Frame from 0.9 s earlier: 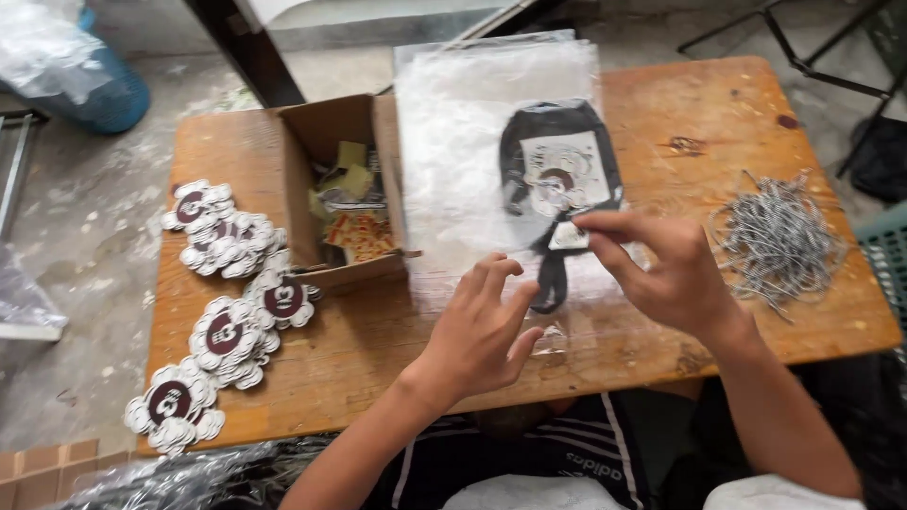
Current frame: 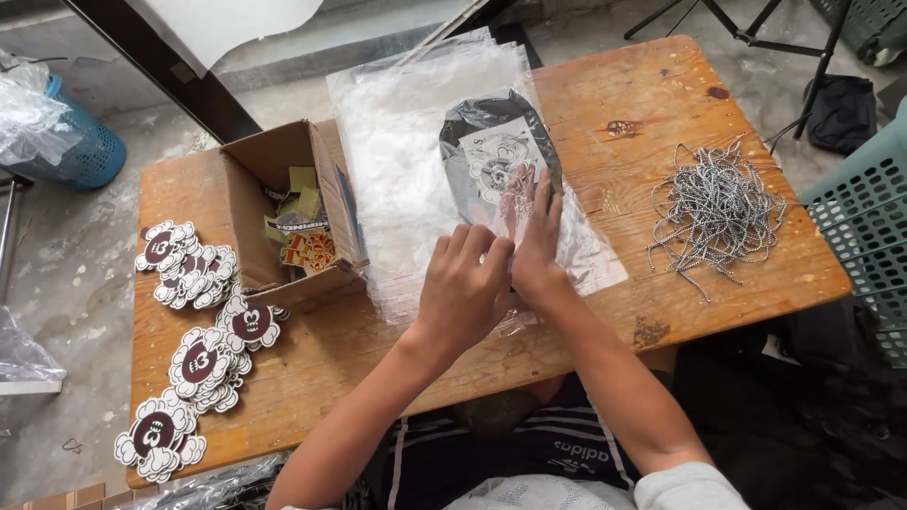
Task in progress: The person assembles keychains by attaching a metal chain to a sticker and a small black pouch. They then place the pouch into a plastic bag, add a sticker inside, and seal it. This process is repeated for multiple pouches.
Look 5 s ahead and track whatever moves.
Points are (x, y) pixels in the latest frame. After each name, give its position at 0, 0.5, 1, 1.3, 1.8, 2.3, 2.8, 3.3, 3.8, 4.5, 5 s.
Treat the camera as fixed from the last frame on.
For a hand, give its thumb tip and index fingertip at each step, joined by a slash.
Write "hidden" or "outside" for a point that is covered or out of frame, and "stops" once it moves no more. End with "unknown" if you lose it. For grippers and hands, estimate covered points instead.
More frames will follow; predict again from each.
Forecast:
black pouch with stickers in a clear plastic bag: (499, 167) (496, 172) (490, 183) (494, 182) (496, 181) (504, 182) (510, 185) (505, 182) (496, 178) (396, 429) outside
left hand: (498, 261)/(503, 258) (441, 306)/(454, 280) (409, 333)/(409, 309) (415, 323)/(415, 312) (409, 276)/(403, 275) (406, 238)/(402, 240) (422, 249)/(423, 230) (461, 270)/(481, 227) (471, 234)/(481, 194) (304, 455)/(285, 425) outside
right hand: (507, 208)/(549, 166) (501, 288)/(539, 217) (607, 302)/(607, 293) (581, 278)/(576, 252) (589, 207)/(581, 225) (568, 172)/(572, 197) (576, 175)/(581, 192) (568, 175)/(590, 145) (505, 239)/(495, 200) (498, 377)/(463, 351) outside

